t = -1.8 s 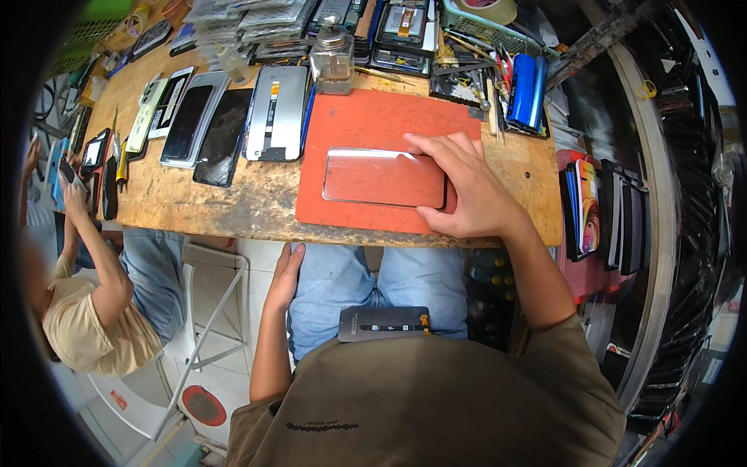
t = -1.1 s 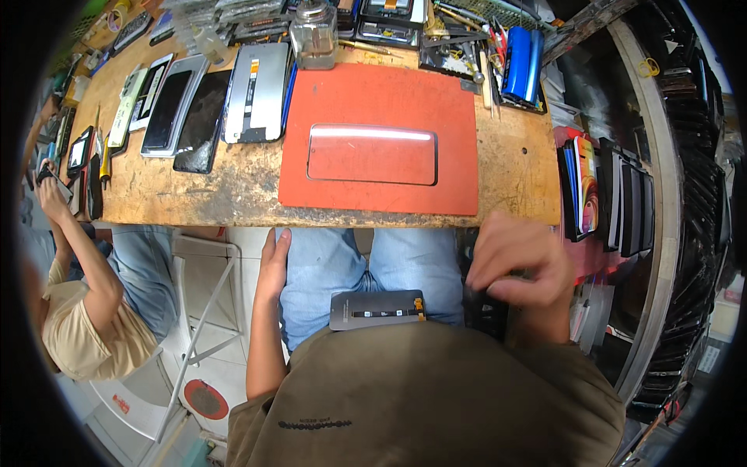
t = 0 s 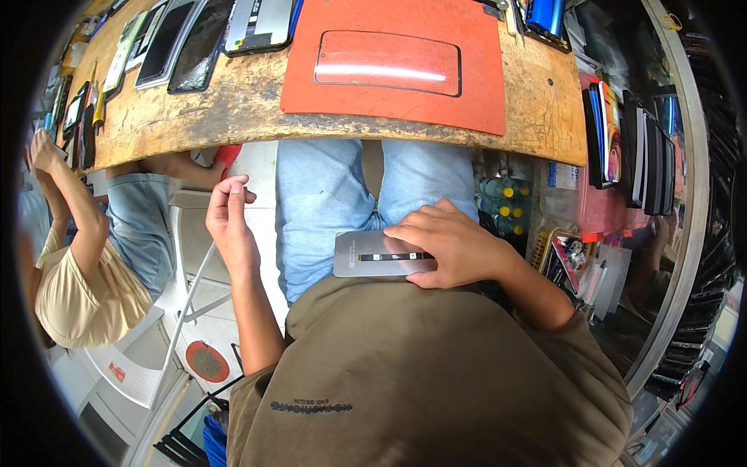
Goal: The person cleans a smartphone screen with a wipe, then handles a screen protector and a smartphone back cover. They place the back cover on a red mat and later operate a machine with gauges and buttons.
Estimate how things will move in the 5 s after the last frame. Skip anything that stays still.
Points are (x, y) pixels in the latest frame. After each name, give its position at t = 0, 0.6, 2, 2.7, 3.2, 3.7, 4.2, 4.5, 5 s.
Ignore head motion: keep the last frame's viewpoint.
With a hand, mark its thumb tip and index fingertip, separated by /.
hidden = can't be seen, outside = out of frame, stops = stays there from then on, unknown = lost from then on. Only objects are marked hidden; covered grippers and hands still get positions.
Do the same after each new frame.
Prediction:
phone display panel with black front and silver back: (388, 253) (514, 122) (550, 114) (562, 116) (556, 92) (560, 95) stops
left hand: (236, 185)/(245, 180) (357, 216)/(369, 202) (432, 230)/(446, 221) (461, 253)/(479, 238) (457, 216)/(472, 200) (470, 217)/(477, 207) (477, 232)/(489, 221) (483, 221)/(495, 202) (435, 198)/(422, 187)
right hand: (418, 280)/(392, 232) (559, 151)/(495, 116) (585, 164)/(528, 117) (591, 158)/(543, 109) (585, 136)/(534, 90) (587, 139)/(540, 91) (590, 143)/(548, 95) stops

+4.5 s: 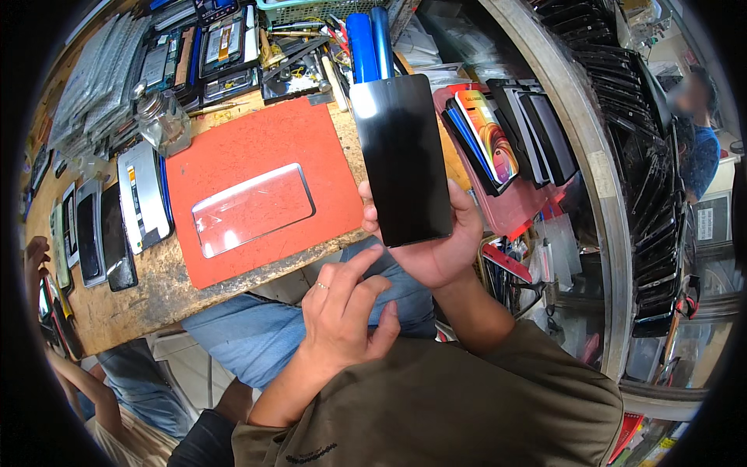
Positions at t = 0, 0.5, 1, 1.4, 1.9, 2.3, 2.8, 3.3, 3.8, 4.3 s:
phone display panel with black front and silver back: (402, 160) (400, 158) (398, 146) (403, 146) (402, 149) (406, 149) (421, 136) (381, 88) (265, 184) (258, 216)
left hand: (386, 300)/(384, 285) (359, 273)/(344, 268) (376, 303)/(371, 283) (382, 311)/(376, 291) outside (375, 387)/(375, 365) (316, 273)/(314, 246) (327, 270)/(323, 242) (217, 345)/(203, 342) (248, 294)/(238, 265)
right hand: (455, 178)/(388, 159) (451, 178)/(389, 160) (448, 168)/(388, 151) (452, 166)/(390, 149) (456, 171)/(387, 152) (456, 174)/(393, 156) (473, 163)/(419, 125) (425, 135)/(382, 94) (314, 198)/(276, 153) (308, 227)/(265, 186)

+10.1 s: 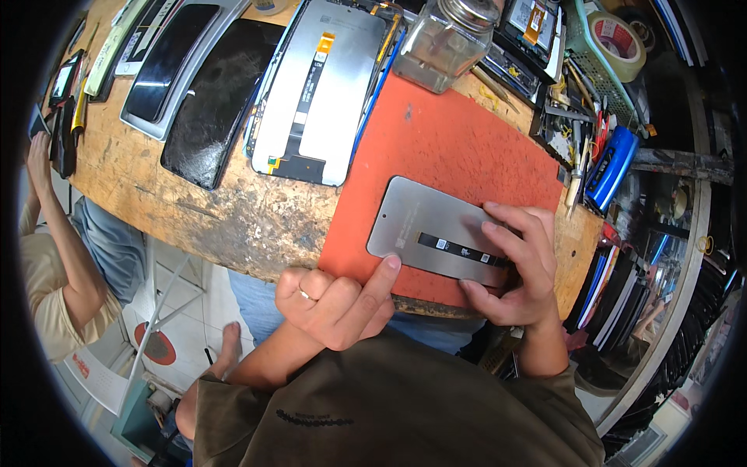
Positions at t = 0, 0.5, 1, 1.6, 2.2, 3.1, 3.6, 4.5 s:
left hand: (365, 292)/(390, 255) (346, 289)/(366, 254) (344, 291)/(367, 255) (340, 290)/(364, 258) (339, 289)/(364, 255) (343, 288)/(367, 254) (341, 287)/(367, 255) (334, 298)/(355, 265)

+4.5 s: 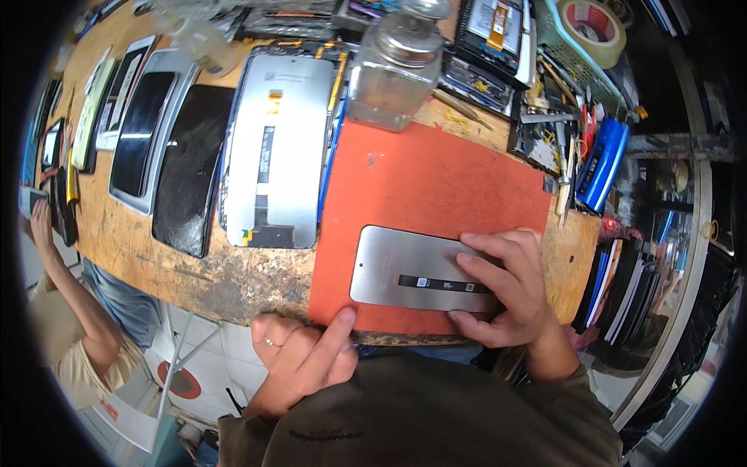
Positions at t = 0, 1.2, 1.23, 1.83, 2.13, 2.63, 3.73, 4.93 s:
left hand: (332, 336)/(346, 306) (279, 307)/(281, 281) (283, 304)/(285, 276) (332, 295)/(380, 186) (332, 292)/(395, 178) (332, 288)/(405, 164) (315, 285)/(392, 180) (323, 287)/(383, 185)
right hand: (459, 310)/(461, 259) (460, 303)/(461, 258) (460, 301)/(461, 257) (459, 301)/(460, 254) (458, 302)/(458, 256) (458, 300)/(463, 251) (456, 306)/(481, 247) (479, 298)/(493, 247)

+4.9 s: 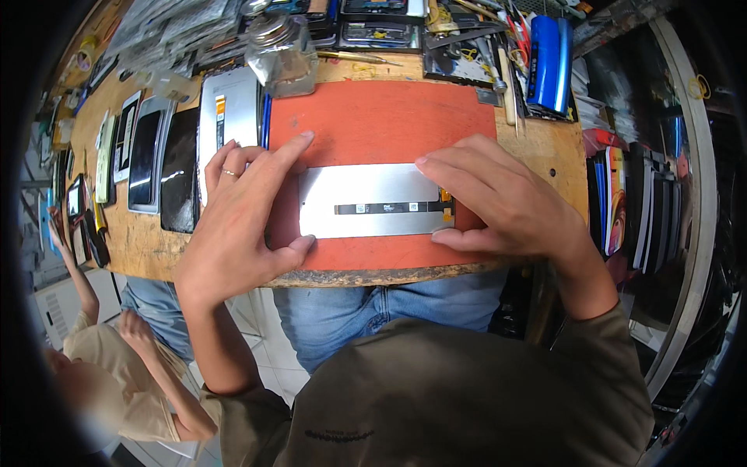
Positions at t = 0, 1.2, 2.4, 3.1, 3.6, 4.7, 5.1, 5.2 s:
left hand: (290, 241)/(304, 137) (282, 248)/(298, 144) (288, 257)/(286, 156) (278, 238)/(294, 132) (277, 239)/(288, 135) (276, 241)/(285, 134) (235, 266)/(215, 240) (225, 269)/(209, 250)
right hand: (448, 231)/(427, 166) (456, 229)/(428, 155) (458, 239)/(438, 165) (456, 220)/(440, 152) (455, 218)/(439, 155) (454, 222)/(440, 151) (459, 229)/(444, 157) (459, 232)/(444, 159)

